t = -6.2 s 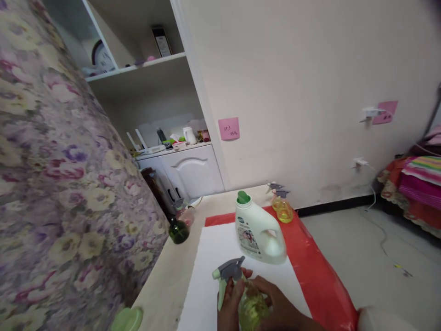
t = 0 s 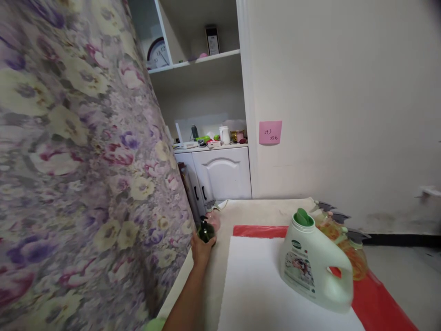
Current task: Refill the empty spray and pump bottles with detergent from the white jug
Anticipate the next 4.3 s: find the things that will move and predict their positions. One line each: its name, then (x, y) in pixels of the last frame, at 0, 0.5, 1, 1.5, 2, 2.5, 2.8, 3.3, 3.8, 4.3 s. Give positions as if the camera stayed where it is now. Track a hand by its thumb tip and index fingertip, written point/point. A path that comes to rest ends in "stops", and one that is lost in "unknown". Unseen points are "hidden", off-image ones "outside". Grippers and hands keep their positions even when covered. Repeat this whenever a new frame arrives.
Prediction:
dark green bottle: (206, 234) (208, 237) (267, 309) outside outside outside outside outside outside outside
black pump head with tube: (203, 220) (202, 222) (245, 272) (297, 313) (310, 330) (303, 330) (304, 330) (301, 328) (306, 330) outside
left hand: (213, 237)/(197, 229) (211, 234)/(202, 229) (259, 310)/(250, 279) outside/(289, 308) outside/(321, 327) outside/(306, 318) outside/(305, 322) outside/(299, 316) outside/(306, 319) outside/(314, 330)

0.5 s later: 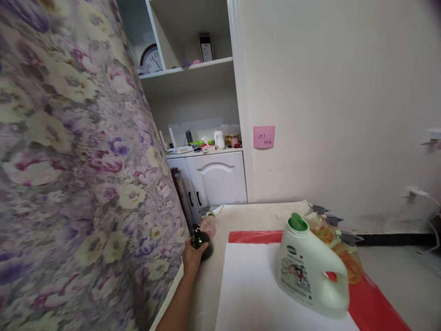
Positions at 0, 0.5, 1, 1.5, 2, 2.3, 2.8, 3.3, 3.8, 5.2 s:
dark green bottle: (203, 246) (264, 323) outside outside outside outside outside outside outside outside
black pump head with tube: (196, 230) (240, 283) (294, 326) outside outside outside outside outside outside outside
left hand: (206, 243)/(197, 237) (255, 324)/(245, 289) outside/(286, 320) outside outside outside outside/(296, 329) outside outside outside/(281, 329)

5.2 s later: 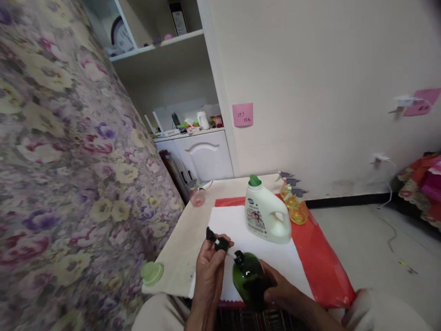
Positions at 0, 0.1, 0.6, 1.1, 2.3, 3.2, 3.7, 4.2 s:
dark green bottle: (252, 280) (251, 281) (255, 268) (254, 259) stops
black pump head with tube: (219, 243) (212, 242) (189, 240) (215, 246) (222, 245) stops
left hand: (223, 248)/(219, 237) (216, 248)/(212, 237) (192, 242)/(188, 237) (222, 246)/(216, 251) (223, 249)/(223, 248) (219, 251)/(220, 247) stops
right hand: (268, 303)/(248, 262) (268, 303)/(248, 262) (265, 294)/(256, 250) (256, 282)/(259, 247) (255, 280)/(260, 247) (277, 253)/(277, 238) unknown

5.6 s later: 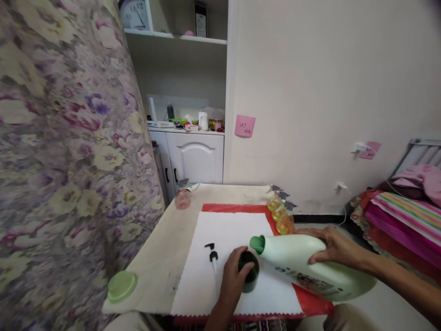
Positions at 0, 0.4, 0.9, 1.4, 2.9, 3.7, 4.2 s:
white detergent jug: (311, 265) (314, 265) (311, 262) (311, 258) (309, 252) stops
right hand: (310, 262)/(293, 234) (311, 264)/(294, 237) (306, 262)/(290, 235) (305, 260)/(289, 235) (301, 255)/(285, 232) stops

